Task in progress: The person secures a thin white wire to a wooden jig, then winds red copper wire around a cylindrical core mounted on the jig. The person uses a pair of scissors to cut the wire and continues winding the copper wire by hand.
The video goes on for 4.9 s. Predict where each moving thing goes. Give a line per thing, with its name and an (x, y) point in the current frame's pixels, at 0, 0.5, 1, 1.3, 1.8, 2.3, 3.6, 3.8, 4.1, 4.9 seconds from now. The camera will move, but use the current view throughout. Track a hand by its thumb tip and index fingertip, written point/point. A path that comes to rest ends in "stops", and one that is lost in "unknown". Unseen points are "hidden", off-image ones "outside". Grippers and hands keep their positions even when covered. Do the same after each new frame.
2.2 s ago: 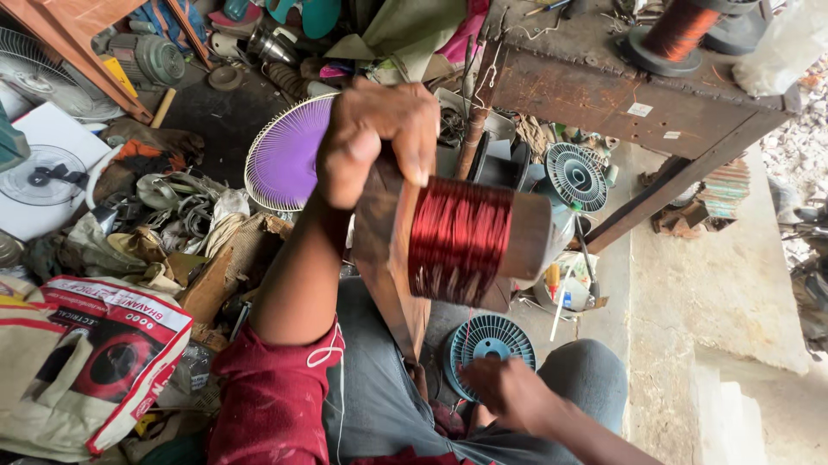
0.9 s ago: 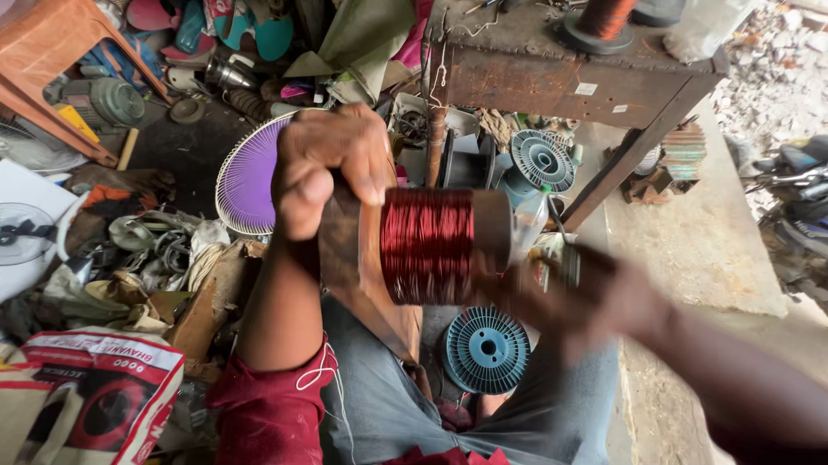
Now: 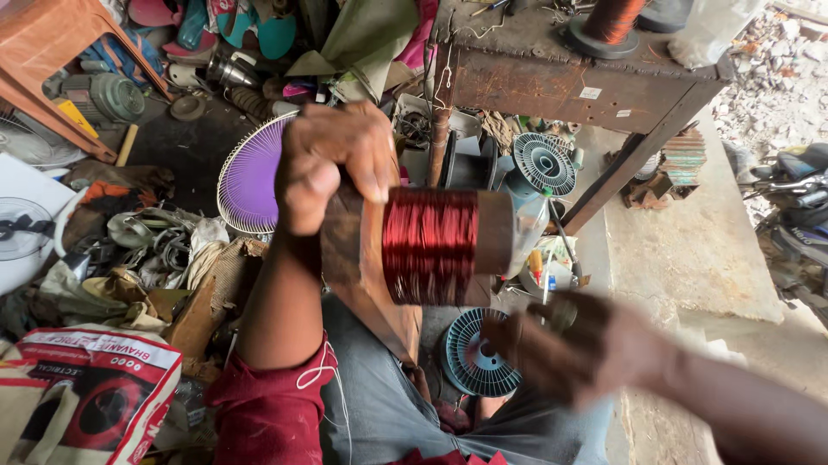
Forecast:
wooden winding jig with red copper coil: (395, 252) (379, 262) (406, 263) (405, 278) (392, 238) (392, 280) (382, 253) (389, 245) (380, 236) (354, 217)
left hand: (333, 170)/(367, 197) (293, 199)/(345, 220) (339, 209)/(374, 221) (313, 254)/(367, 252) (312, 139)/(360, 165) (299, 255)/(355, 252) (280, 168)/(341, 200) (287, 143)/(345, 177) (278, 128)/(332, 167) (367, 269)/(266, 221)
right hand: (511, 334)/(502, 321) (470, 319)/(475, 313) (527, 248)/(520, 239) (498, 249)/(503, 237) (520, 388)/(513, 381) (482, 267)/(481, 266) (471, 353)/(455, 341) (464, 353)/(447, 340) (456, 345)/(443, 332) (416, 329)/(407, 310)

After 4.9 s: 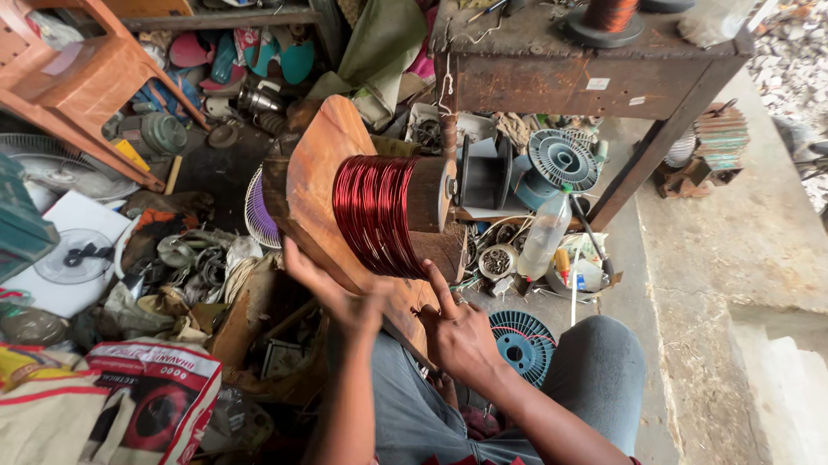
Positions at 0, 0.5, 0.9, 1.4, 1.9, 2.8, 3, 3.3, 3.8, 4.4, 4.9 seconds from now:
wooden winding jig with red copper coil: (365, 222) (355, 221) (366, 212) (350, 217) (346, 219) (349, 227) (349, 224) (355, 221) (367, 242) (356, 265) (378, 260)
left hand: (373, 269)/(282, 230) (409, 246)/(288, 246) (391, 264)/(282, 216) (352, 263)/(265, 221) (410, 250)/(397, 233) (396, 258)/(395, 249) (402, 247)/(402, 244) (415, 240)/(410, 238) (218, 251)/(215, 154) (244, 124)/(305, 177) (288, 109)/(347, 164)
right hand: (435, 330)/(426, 311) (417, 332)/(415, 313) (411, 354)/(402, 328) (372, 355)/(387, 348) (363, 363)/(366, 357) (355, 371)/(354, 353) (360, 370)/(358, 351) (371, 366)/(371, 352) (437, 360)/(429, 341) (455, 398)/(454, 387) (507, 182)/(482, 140)

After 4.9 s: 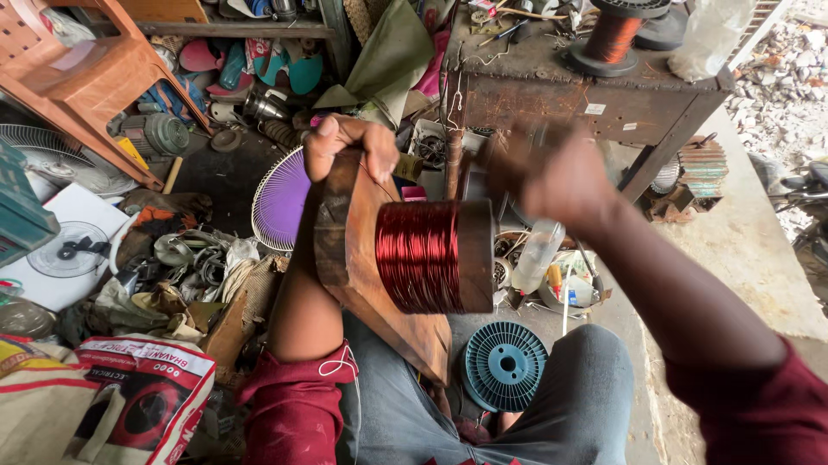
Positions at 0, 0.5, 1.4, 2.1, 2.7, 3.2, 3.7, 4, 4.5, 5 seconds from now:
wooden winding jig with red copper coil: (395, 261) (389, 247) (351, 245) (431, 245) (424, 223) (414, 218) (417, 218) (412, 240) (407, 235) (406, 217)
thin white wire: (342, 366) (342, 366) (342, 366) (342, 366) (342, 366) (342, 366) (342, 366) (342, 366) (365, 407) (365, 346)
left hand: (324, 117)/(369, 171) (358, 84)/(389, 135) (316, 234)/(329, 227) (330, 284)/(343, 269) (423, 294)/(418, 276) (416, 269)/(421, 270) (413, 240)/(415, 243) (412, 245)/(415, 244) (411, 245)/(412, 245) (408, 253)/(412, 253)
right hand: (512, 197)/(491, 157) (464, 280)/(468, 276) (431, 343)/(421, 314) (439, 365)/(433, 336) (427, 341)/(417, 319) (427, 313)/(426, 306) (398, 446)/(386, 437) (408, 451)/(392, 446) (411, 382)/(411, 378) (425, 284)/(419, 269)

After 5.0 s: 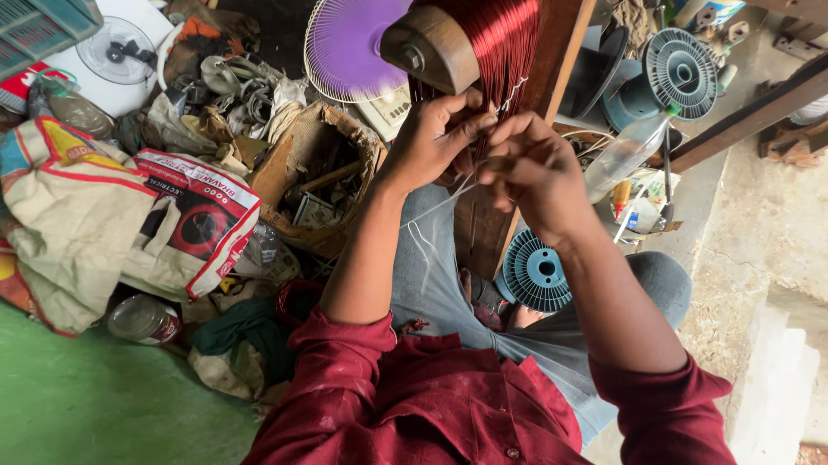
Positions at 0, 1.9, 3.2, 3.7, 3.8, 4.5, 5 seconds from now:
wooden winding jig with red copper coil: (498, 71) (587, 88) (608, 80) (602, 85) stops
thin white wire: (430, 217) (592, 210) (587, 275) (589, 290) (587, 288) (579, 294) (609, 304)
left hand: (489, 121)/(492, 123) (554, 160)/(557, 164) (593, 199)/(581, 188) (588, 202)/(578, 187) (589, 202)/(579, 187) (587, 206)/(575, 192) (558, 162)/(546, 138)
right hand: (503, 163)/(501, 143) outside (669, 104)/(677, 110) (584, 239)/(594, 226) (593, 228)/(587, 219) (619, 236)/(615, 235) (571, 181)/(579, 175)

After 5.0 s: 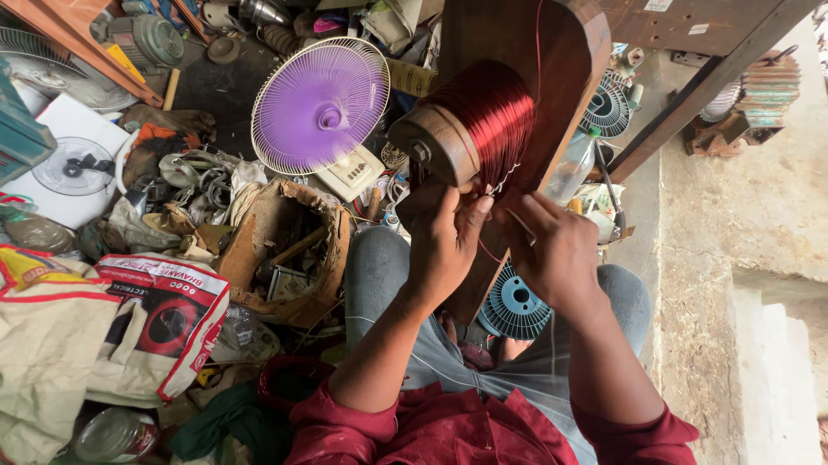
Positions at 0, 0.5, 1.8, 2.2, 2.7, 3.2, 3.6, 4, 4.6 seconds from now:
wooden winding jig with red copper coil: (505, 136) (505, 138) (501, 141) (497, 143) (509, 154) (550, 157) (566, 144) (565, 143) (560, 148)
thin white wire: (552, 329) (564, 356) (561, 350) (545, 349) (548, 362) (566, 380) (563, 376) (555, 373) (556, 366)
left hand: (489, 206)/(476, 186) (486, 216)/(485, 204) (486, 218)/(484, 207) (485, 230)/(459, 198) (484, 244)/(461, 215) (501, 241)/(489, 214) (506, 214)/(504, 207) (509, 243)/(504, 237) (513, 258)/(505, 243)
right hand: (505, 220)/(511, 213) (503, 219)/(508, 217) (516, 219)/(521, 216) (506, 220)/(518, 214) (498, 233)/(499, 224) (515, 234)/(522, 222) (517, 215)/(526, 204) (517, 228)/(528, 205) (512, 237)/(513, 228)

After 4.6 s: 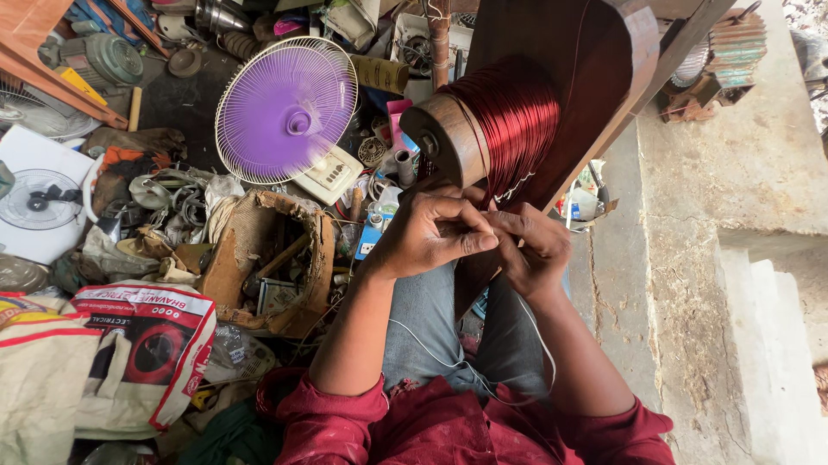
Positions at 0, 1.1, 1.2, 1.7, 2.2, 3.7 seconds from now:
wooden winding jig with red copper coil: (528, 129) (527, 132) (528, 133) (515, 146) (496, 174) (584, 158)
thin white wire: (546, 351) (523, 349) (524, 353) (545, 368) (543, 383) (512, 339)
left hand: (492, 247)/(483, 232) (488, 215)/(479, 198) (488, 214)/(478, 197) (488, 240)/(472, 226) (448, 274)/(443, 263) (453, 245)/(453, 243)
right hand: (491, 225)/(490, 215) (501, 206)/(510, 207) (501, 212)/(504, 206) (495, 248)/(496, 228) (481, 278)/(477, 265) (490, 274)/(492, 272)

